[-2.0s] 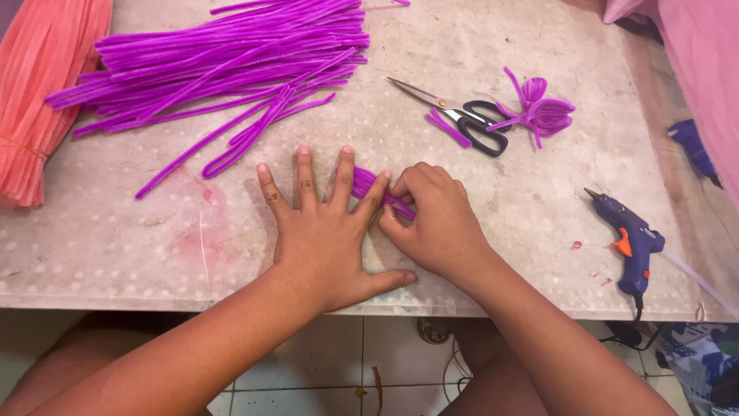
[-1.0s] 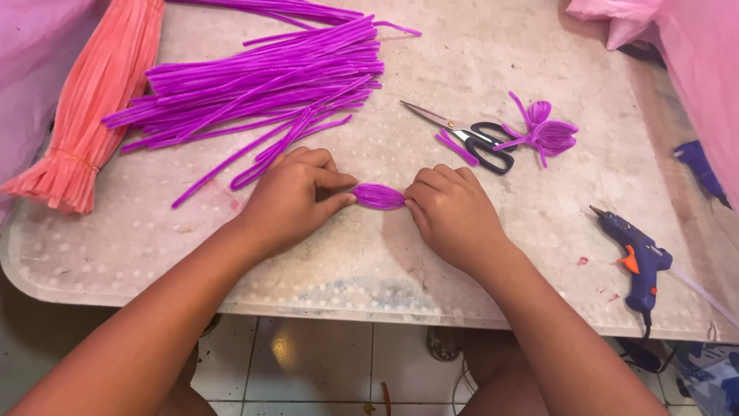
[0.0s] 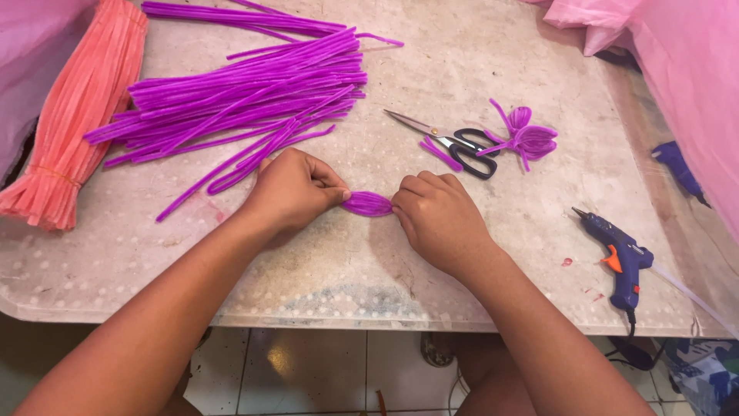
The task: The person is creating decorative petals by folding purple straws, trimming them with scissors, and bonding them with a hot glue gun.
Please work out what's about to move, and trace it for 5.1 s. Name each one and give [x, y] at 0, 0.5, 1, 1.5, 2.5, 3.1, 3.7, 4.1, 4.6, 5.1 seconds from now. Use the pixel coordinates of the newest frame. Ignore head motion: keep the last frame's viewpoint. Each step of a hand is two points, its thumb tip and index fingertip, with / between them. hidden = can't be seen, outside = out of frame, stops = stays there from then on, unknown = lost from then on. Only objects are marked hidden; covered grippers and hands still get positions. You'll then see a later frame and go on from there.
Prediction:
left hand: [349, 196]/[352, 196] [344, 195]/[351, 199] [348, 194]/[348, 199] [338, 192]/[337, 196] [387, 246]/[373, 199] [406, 276]/[389, 196] [401, 275]/[385, 197] [400, 275]/[384, 197] [361, 209]/[354, 172] [330, 198]/[342, 193]
right hand: [397, 207]/[401, 209] [396, 205]/[400, 209] [396, 205]/[400, 210] [396, 207]/[400, 210] [392, 216]/[392, 210] [388, 224]/[387, 213] [389, 219]/[388, 213] [396, 216]/[389, 222] [398, 213]/[396, 217] [386, 219]/[389, 220]

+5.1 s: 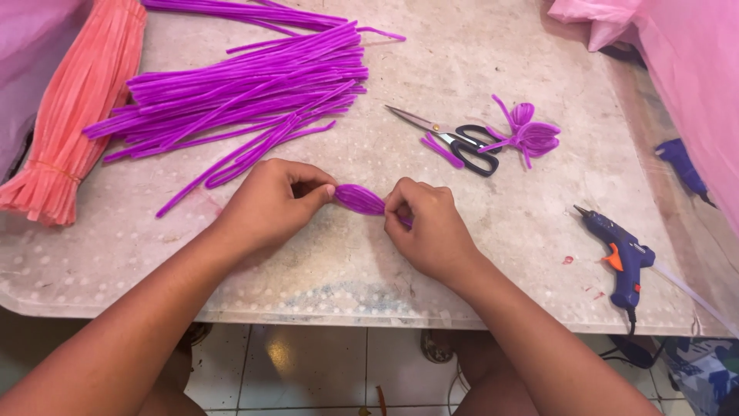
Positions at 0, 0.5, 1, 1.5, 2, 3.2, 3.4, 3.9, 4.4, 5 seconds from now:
purple pipe-cleaner petal: [359, 200] [364, 210] [373, 192] [376, 211] [377, 218] [375, 228] [378, 232] [386, 215] [386, 214] [375, 216]
left hand: [329, 194]/[342, 190] [344, 208]/[346, 207] [363, 187]/[368, 185] [347, 217]/[365, 192] [361, 219]/[373, 205] [379, 222]/[386, 246] [379, 229]/[380, 252] [379, 220]/[391, 231] [379, 215]/[394, 223] [367, 215]/[380, 226]
right hand: [386, 216]/[389, 217] [389, 221]/[400, 215] [402, 212]/[414, 203] [409, 228]/[419, 218] [404, 236]/[416, 226] [396, 228]/[412, 240] [392, 236]/[406, 247] [400, 221]/[397, 208] [395, 217]/[392, 219] [390, 218]/[387, 222]

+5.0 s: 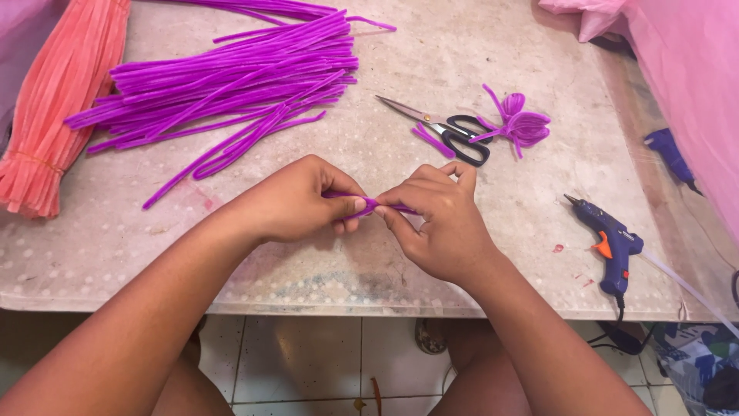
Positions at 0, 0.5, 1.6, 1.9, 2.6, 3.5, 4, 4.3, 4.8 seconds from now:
purple pipe-cleaner petal: [365, 206] [362, 213] [369, 215] [370, 215] [364, 204] [352, 186] [380, 222] [355, 191] [370, 253]
left hand: [357, 205]/[370, 216] [353, 211]/[366, 226] [358, 220]/[371, 237] [367, 219]/[375, 238] [359, 209]/[373, 216] [356, 186]/[350, 205] [372, 229]/[390, 240] [356, 193]/[361, 208] [380, 261]/[372, 277]
right hand: [380, 208]/[376, 212] [377, 215]/[372, 217] [382, 217]/[378, 222] [388, 215]/[382, 222] [390, 204]/[385, 205] [363, 222]/[356, 217] [384, 215]/[380, 214] [358, 210]/[352, 213] [384, 240]/[382, 245]

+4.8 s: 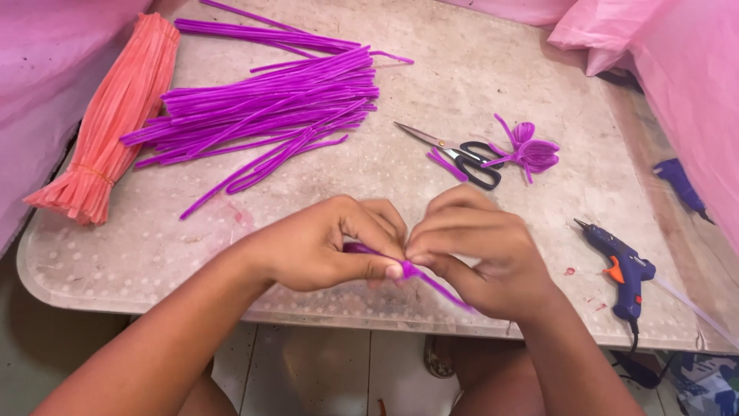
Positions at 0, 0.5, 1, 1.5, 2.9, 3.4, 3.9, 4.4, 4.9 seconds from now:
purple pipe-cleaner petal: [395, 265] [427, 229] [426, 210] [405, 183] [415, 202] [406, 204] [409, 218] [399, 214] [398, 217]
left hand: [403, 272]/[396, 287] [428, 223]/[428, 249] [419, 181]/[409, 208] [419, 202]/[422, 167] [397, 207]/[405, 224] [386, 213]/[397, 230] [392, 225]/[397, 243] [381, 221]/[388, 240] [381, 226]/[390, 243]
right hand: [409, 252]/[406, 257] [440, 245]/[427, 223] [424, 213]/[414, 218] [436, 197]/[429, 195] [448, 194]/[417, 156] [458, 196]/[432, 190] [427, 228]/[417, 199] [463, 203]/[458, 198] [424, 217]/[418, 221]

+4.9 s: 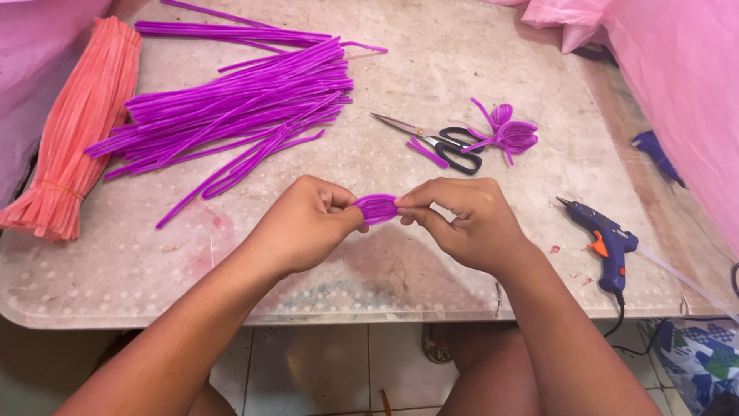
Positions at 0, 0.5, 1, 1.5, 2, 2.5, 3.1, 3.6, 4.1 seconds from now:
purple pipe-cleaner petal: [376, 208] [418, 190] hidden hidden hidden hidden hidden hidden hidden
bunch of purple pipe-cleaner petals: [510, 133] [510, 133] [497, 123] [505, 103] [395, 192] [387, 198] [404, 202] stops
black-handled scissors: [431, 141] [431, 141] [431, 141] [431, 141] [431, 141] [431, 141] [434, 141] [447, 144] [447, 144]
left hand: [360, 218]/[371, 235] [364, 202]/[364, 203] [317, 184]/[316, 188] [298, 184]/[298, 192] [290, 199]/[291, 205] [343, 190]/[338, 194] [391, 183]/[380, 173] [407, 180]/[393, 170] [403, 187]/[389, 183]
right hand: [403, 207]/[396, 211] [428, 185]/[415, 171] [512, 102]/[509, 102] [519, 75]/[523, 82] [438, 111]/[423, 109] [389, 182]/[383, 170] [448, 161]/[447, 145] [575, 175]/[582, 212] [606, 268]/[630, 286]

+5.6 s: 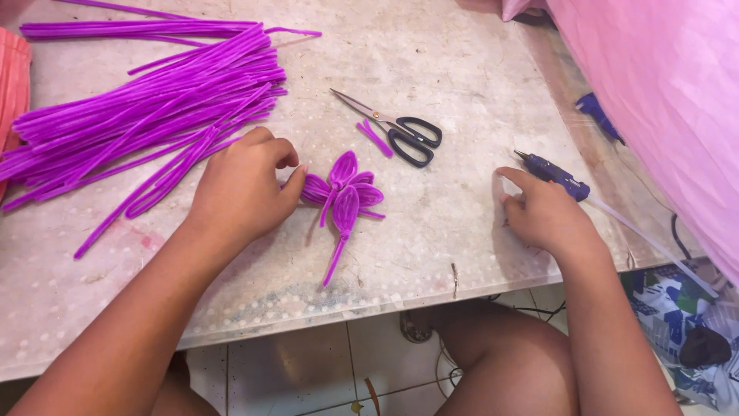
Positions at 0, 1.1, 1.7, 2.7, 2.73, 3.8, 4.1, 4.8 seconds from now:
blue hot glue gun with orange trigger: [562, 181] [540, 188] stops
left hand: [301, 171]/[292, 168] [228, 179]/[225, 183] [313, 212]/[320, 214] [336, 178]/[338, 183] [336, 178]/[339, 182] [314, 182]/[328, 201] [318, 188]/[322, 202] [327, 187]/[331, 202]
right hand: [509, 201]/[502, 172] [513, 188]/[504, 188] [398, 211]/[395, 201] [346, 182]/[347, 183] [344, 182]/[346, 183] [336, 184]/[332, 176] [334, 184]/[331, 179] [334, 176]/[324, 179]

